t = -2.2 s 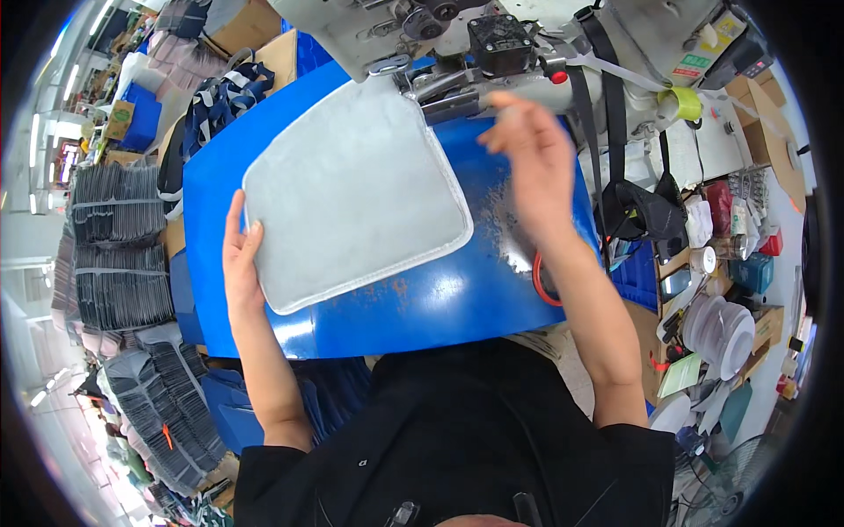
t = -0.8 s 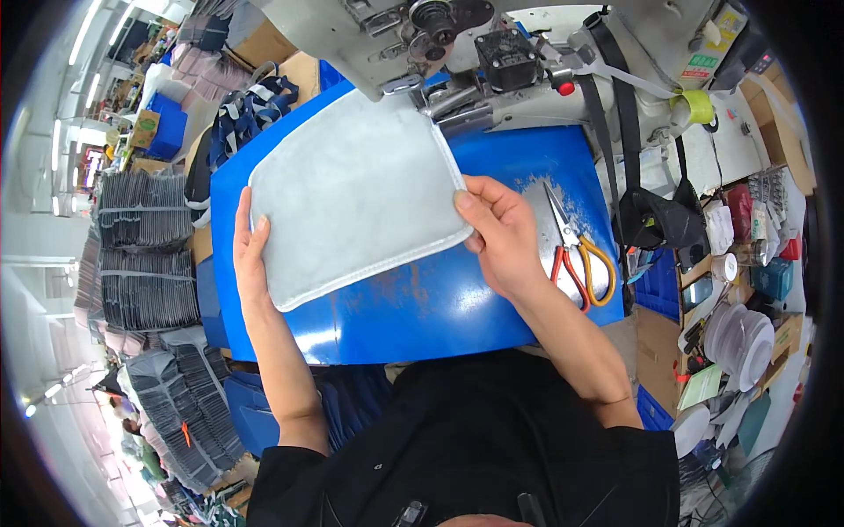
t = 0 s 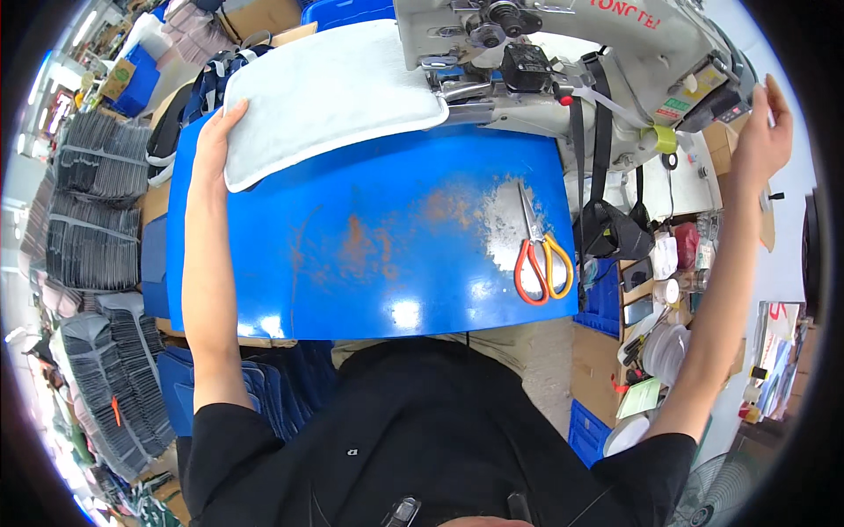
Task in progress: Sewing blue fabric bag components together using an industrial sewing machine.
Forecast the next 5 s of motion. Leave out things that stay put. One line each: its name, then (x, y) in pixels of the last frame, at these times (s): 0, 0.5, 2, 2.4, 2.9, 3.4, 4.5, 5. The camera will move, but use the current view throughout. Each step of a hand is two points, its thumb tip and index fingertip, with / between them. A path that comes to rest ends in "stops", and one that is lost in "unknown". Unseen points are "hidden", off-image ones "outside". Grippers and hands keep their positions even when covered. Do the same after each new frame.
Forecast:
navy bag body with gray lining and zippered sides: (330, 103) (326, 127) (325, 256) (339, 263) (342, 267) (352, 284) (379, 261) (367, 251)
scissors with red and yellow handles: (537, 248) (537, 248) (493, 205) stops
left hand: (244, 102)/(251, 97) (246, 156)/(248, 147) (263, 204)/(268, 180) (294, 159)/(310, 160) (344, 169)/(338, 163) (382, 233)/(376, 183) (418, 222)/(407, 163) (390, 231)/(389, 188)
right hand: (751, 80)/(760, 75) (767, 103)/(759, 95) (506, 220)/(509, 188) (434, 231)/(426, 223) (447, 261)/(431, 241) (424, 226)/(423, 205) (400, 321)/(373, 305) (383, 324)/(358, 302)

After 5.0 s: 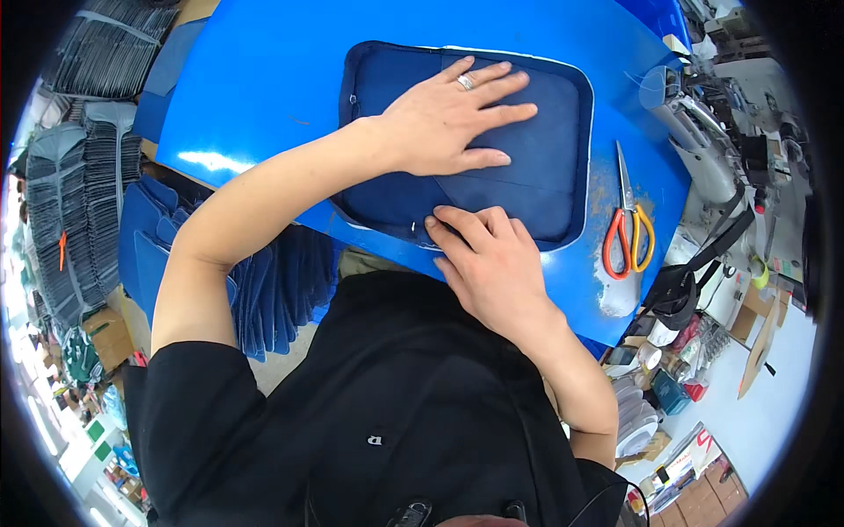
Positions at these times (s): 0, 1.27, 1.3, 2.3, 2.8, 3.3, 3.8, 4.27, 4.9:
navy bag body with gray lining and zippered sides: (468, 165) (473, 156) (474, 156) (484, 280) stops
blue fabric panel with gray backing: hidden (154, 322) (154, 322) (360, 116) (461, 146) (457, 135) (466, 117) (481, 77) (401, 17)
left hand: (509, 161)/(539, 116) (300, 207)/(276, 171) (253, 223)/(219, 196) (345, 318)/(382, 323) (441, 240)/(452, 222) (449, 241)/(459, 231) (453, 2)/outside outside (282, 1)/outside
right hand: (451, 264)/(436, 224) (595, 200)/(589, 163) (597, 204)/(591, 166) (505, 222)/(518, 166) (528, 224)/(520, 193) (521, 235)/(517, 198) (506, 245)/(503, 202) (508, 236)/(507, 199) (623, 113)/(630, 92)

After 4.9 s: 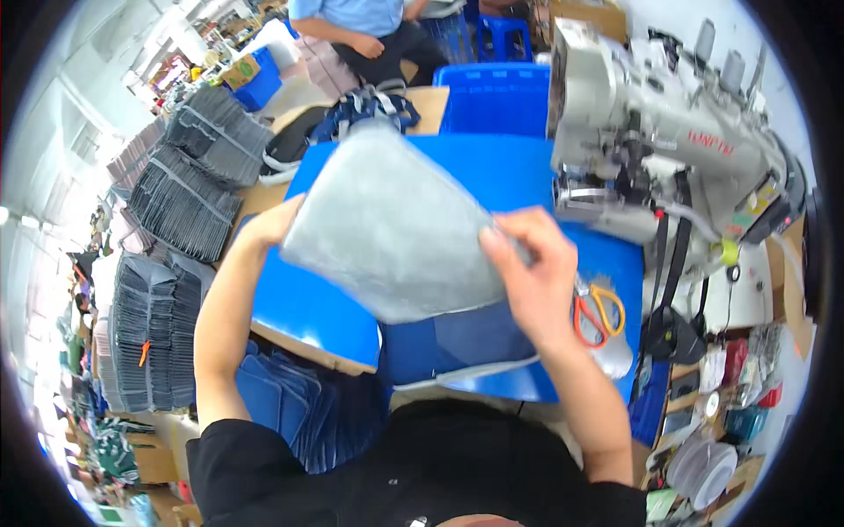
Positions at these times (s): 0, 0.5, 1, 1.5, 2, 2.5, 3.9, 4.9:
navy bag body with gray lining and zippered sides: (455, 345) (455, 345) (455, 345) (455, 345) (455, 345) (534, 291) (532, 274) (562, 232)
blue fabric panel with gray backing: (393, 224) (383, 264) (420, 314) (407, 336) (409, 343) (438, 335) (454, 331) (492, 273)
left hand: (328, 219)/(335, 207) (367, 188)/(379, 185) (440, 261)/(464, 247) (409, 314)/(422, 308) (414, 314)/(424, 308) (507, 283)/(509, 279) (501, 260)/(499, 250) (550, 207)/(545, 191)
right hand: (483, 242)/(485, 228) (466, 246)/(463, 243) (482, 294)/(485, 287) (466, 335)/(459, 315) (461, 335)/(458, 317) (523, 316)/(532, 314) (524, 304)/(525, 307) (551, 252)/(544, 252)

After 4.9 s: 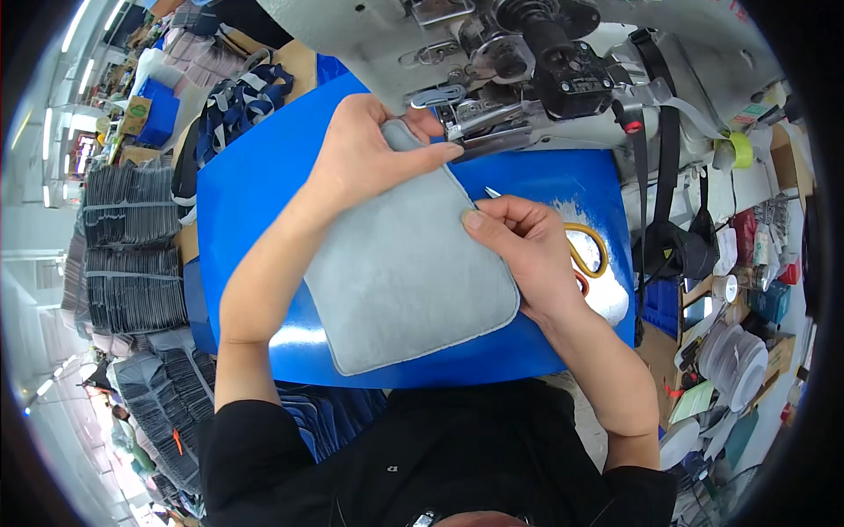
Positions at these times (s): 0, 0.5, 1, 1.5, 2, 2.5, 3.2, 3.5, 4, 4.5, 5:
navy bag body with gray lining and zippered sides: (467, 198) hidden hidden hidden (484, 202) (461, 181) (384, 201) (387, 188) (396, 183) (412, 296) (388, 252)
blue fabric panel with gray backing: (409, 257) (406, 264) (395, 235) (393, 202) (336, 176) (365, 160) (357, 153) (353, 150) (321, 159) (376, 159) (403, 139)
left hand: (447, 150)/(433, 127) (429, 155)/(423, 133) (425, 113)/(433, 72) (426, 87)/(441, 46) (442, 200)/(441, 175) (438, 198)/(447, 195) (432, 262)/(467, 241) (406, 243)/(395, 202) (399, 245)/(439, 192) (430, 250)/(458, 215) (337, 161)/(436, 146)
right hand: (468, 216)/(462, 215) (463, 218)/(459, 216) (455, 175)/(448, 174) (456, 153)/(452, 147) (473, 161)/(475, 155) (456, 179)/(455, 177) (428, 153)/(441, 148) (432, 168)/(444, 159) (450, 154)/(449, 147) (449, 173)/(438, 156) (454, 185)/(443, 161)

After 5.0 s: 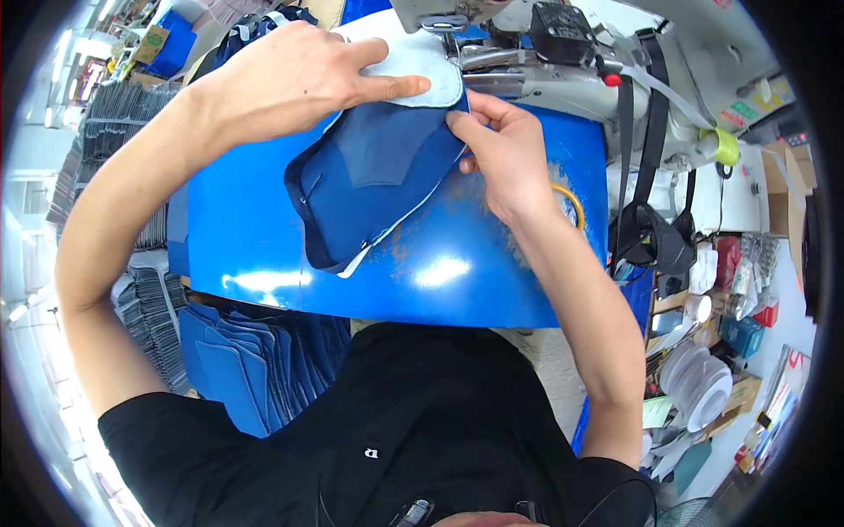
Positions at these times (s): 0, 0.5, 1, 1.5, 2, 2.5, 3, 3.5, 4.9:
navy bag body with gray lining and zippered sides: (373, 171) (383, 181) (449, 230) (463, 153) (474, 147) (416, 149) (450, 154) (430, 97) (391, 154)
blue fabric panel with gray backing: (409, 63) (409, 51) (355, 164) (396, 159) (384, 129) (404, 71) (381, 79) (384, 61) (418, 59)
left hand: (346, 74)/(437, 73) (368, 88)/(423, 67) (435, 124)/(451, 85) (438, 260)/(462, 216) (420, 227)/(465, 201) (407, 124)/(403, 105) (435, 142)/(448, 130) (415, 158)/(419, 107) (350, 74)/(424, 60)
right hand: (447, 118)/(442, 98) (450, 95)/(448, 85) (449, 107)/(450, 85) (464, 205)/(468, 169) (460, 182)/(452, 149) (456, 148)/(453, 125) (449, 134)/(441, 121) (443, 84)/(440, 82) (449, 92)/(447, 83)

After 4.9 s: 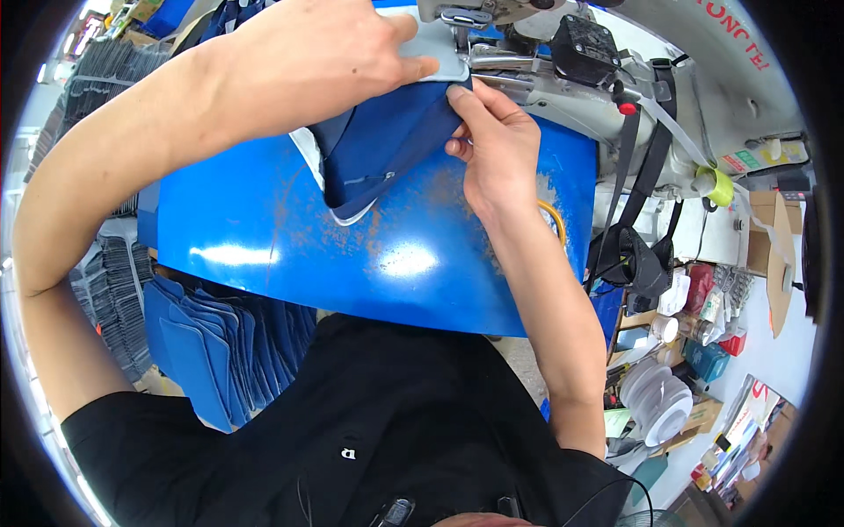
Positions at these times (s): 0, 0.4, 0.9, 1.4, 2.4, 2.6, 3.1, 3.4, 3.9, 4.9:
navy bag body with gray lining and zippered sides: (382, 145) (427, 207) (455, 168) (466, 174) (361, 117) (446, 93) (342, 162) (355, 176) (412, 239) (455, 211)
blue fabric panel with gray backing: (429, 50) (342, 84) (357, 103) (378, 107) (348, 85) (372, 76) (429, 59) (435, 48) (339, 110) (357, 130)
left hand: (353, 55)/(434, 52) (415, 123)/(455, 76) (442, 143)/(459, 89) (432, 181)/(455, 169) (410, 161)/(433, 138) (422, 148)/(470, 129) (367, 65)/(445, 63) (393, 74)/(444, 58) (431, 121)/(455, 72) (451, 128)/(464, 81)
right hand: (453, 88)/(452, 78) (456, 94)/(463, 72) (464, 156)/(468, 120) (464, 170)/(457, 154) (441, 89)/(452, 84) (445, 105)/(449, 81) (451, 109)/(449, 83) (452, 89)/(451, 78) (460, 94)/(462, 77) (451, 121)/(445, 87)

